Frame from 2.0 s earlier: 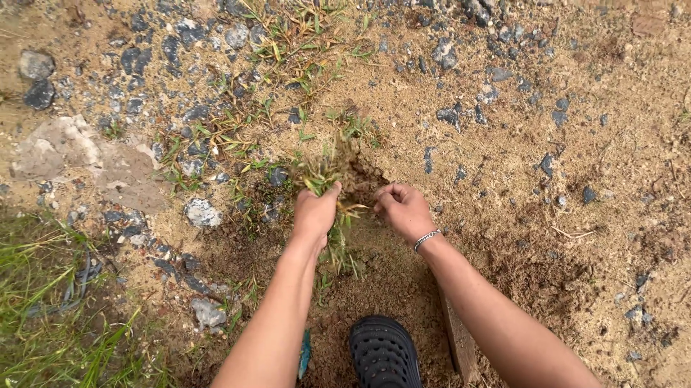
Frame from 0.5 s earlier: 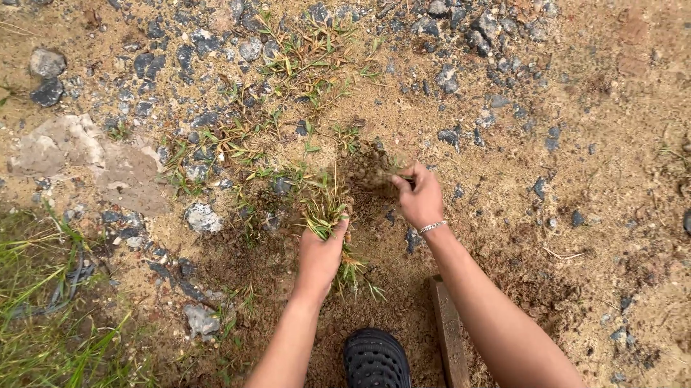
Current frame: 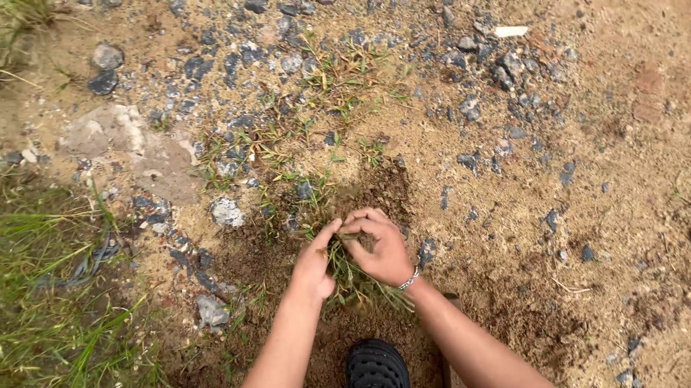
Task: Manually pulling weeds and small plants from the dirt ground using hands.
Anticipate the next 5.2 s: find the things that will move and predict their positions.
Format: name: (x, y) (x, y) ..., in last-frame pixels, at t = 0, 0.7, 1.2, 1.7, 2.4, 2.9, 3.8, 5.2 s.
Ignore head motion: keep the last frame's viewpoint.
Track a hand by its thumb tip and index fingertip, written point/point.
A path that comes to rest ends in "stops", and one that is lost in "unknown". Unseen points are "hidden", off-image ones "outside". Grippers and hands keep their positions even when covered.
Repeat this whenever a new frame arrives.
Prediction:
bunch of grassy weeds: (343, 253) (301, 231) (306, 220) (303, 221) (306, 225) (308, 220) (321, 229) (233, 199)
left hand: (335, 222)/(335, 229) (316, 230)/(319, 238) (323, 218)/(325, 227) (325, 224)/(328, 229) (327, 227)/(324, 237) (328, 223)/(325, 232) (339, 232)/(327, 235) (256, 180)/(254, 187)
right hand: (350, 239)/(347, 231) (368, 156)/(369, 153) (362, 156)/(363, 149) (371, 155)/(372, 146) (364, 154)/(374, 159) (368, 166)/(374, 172) (365, 165)/(378, 164) (334, 197)/(338, 201)

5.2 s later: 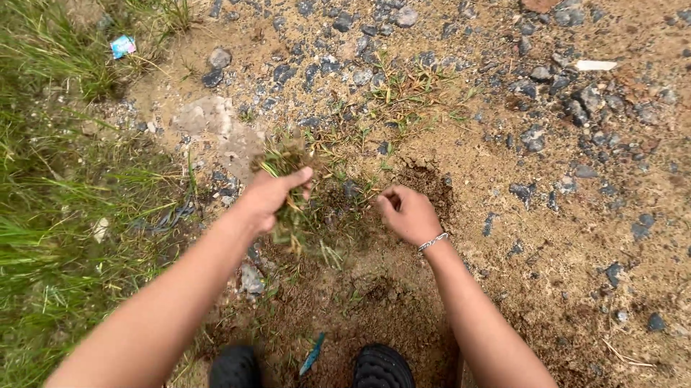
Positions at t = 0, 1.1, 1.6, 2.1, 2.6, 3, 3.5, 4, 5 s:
bunch of grassy weeds: (289, 183) (272, 204) (289, 214) (292, 211) (292, 215) (297, 208) (332, 202) (297, 189) (284, 212)
left hand: (312, 171)/(308, 176) (287, 210)/(294, 205) (300, 228)/(302, 218) (304, 225)/(312, 218) (304, 228)/(309, 218) (313, 214)/(320, 208) (340, 217)/(350, 208) (313, 196)/(315, 188) (295, 219)/(297, 210)
right hand: (378, 200)/(381, 205) (355, 225)/(377, 202) (357, 210)/(370, 221) (351, 207)/(371, 207) (370, 223)/(374, 219) (376, 231)/(378, 235) (363, 204)/(367, 213) (337, 226)/(350, 212) (350, 235)/(356, 228)

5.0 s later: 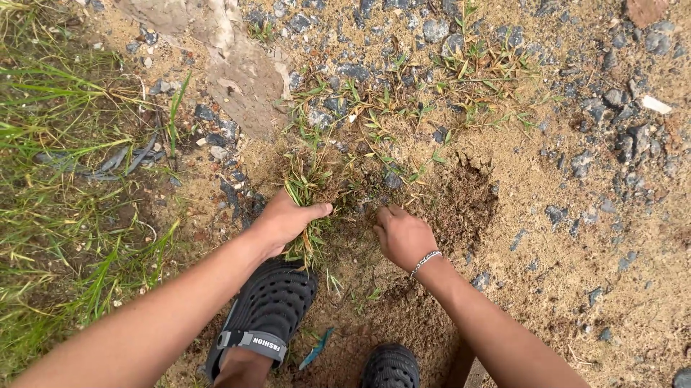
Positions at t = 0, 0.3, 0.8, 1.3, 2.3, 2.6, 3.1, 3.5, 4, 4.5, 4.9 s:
bunch of grassy weeds: (310, 194) (307, 197) (307, 201) (313, 202) (327, 181) (302, 159) (291, 168) (293, 173) (315, 173) (306, 110) (302, 108)
left hand: (330, 208)/(324, 191) (330, 213)/(322, 193) (331, 217)/(326, 199) (335, 226)/(329, 210) (349, 191)/(355, 174) (322, 155)/(324, 151) (314, 176)/(312, 170) (318, 185)/(317, 173) (335, 179)/(339, 174) (333, 113)/(327, 115) (327, 119)/(312, 109)
right hand: (378, 229)/(384, 221) (376, 232)/(382, 224) (377, 226)/(386, 223) (369, 221)/(381, 228) (362, 179)/(370, 189) (353, 172)/(367, 163) (347, 194)/(351, 188) (356, 197)/(360, 197) (352, 187)/(352, 182) (366, 148)/(376, 122) (357, 112)/(355, 96)

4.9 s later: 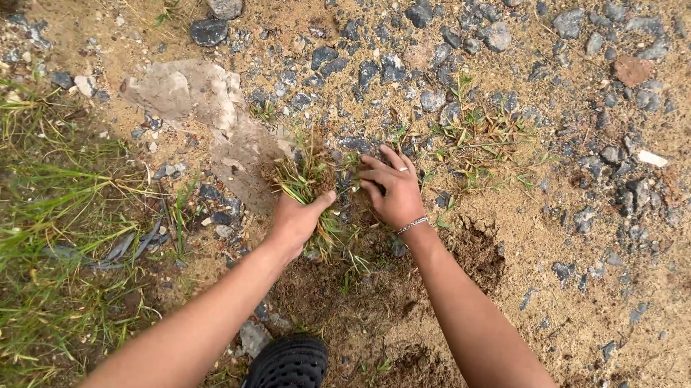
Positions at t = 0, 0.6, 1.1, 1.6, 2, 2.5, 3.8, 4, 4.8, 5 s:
bunch of grassy weeds: (308, 183) (313, 178) (323, 186) (336, 190) (346, 202) (330, 186) (405, 183) (393, 170) (382, 196) (369, 212)
left hand: (333, 195)/(317, 181) (340, 187)/(333, 175) (351, 205)/(342, 188) (362, 208)/(356, 190) (373, 223)/(370, 222) (351, 204)/(349, 187) (418, 212)/(419, 202) (410, 191)/(411, 182) (390, 223)/(395, 207) (377, 239)/(383, 229)
right hand: (361, 184)/(360, 168) (407, 171)/(411, 177) (429, 193)/(430, 200) (423, 191)/(419, 196) (406, 215)/(404, 222) (373, 206)/(378, 193) (435, 209)/(436, 208) (432, 211)/(435, 200) (413, 205)/(423, 199) (409, 209)/(421, 205)

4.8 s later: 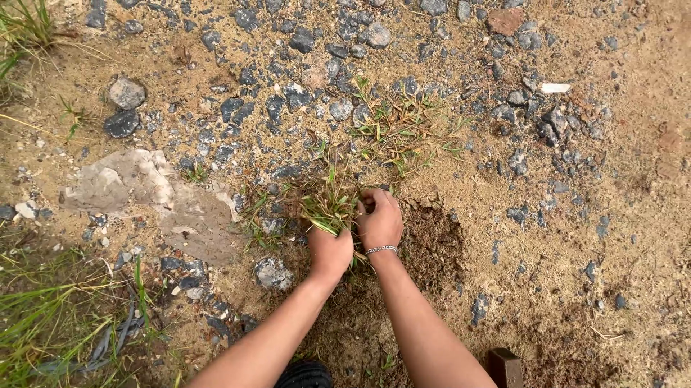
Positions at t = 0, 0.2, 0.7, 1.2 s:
bunch of grassy weeds: (328, 207) (322, 225) (287, 215) (347, 187)
left hand: (344, 228)/(343, 212) (338, 247)/(340, 236) (312, 227)/(311, 219) (361, 209)/(365, 193)
right hand: (358, 205)/(365, 196) (356, 210)/(366, 201) (369, 204)/(372, 205) (379, 200)/(382, 198)

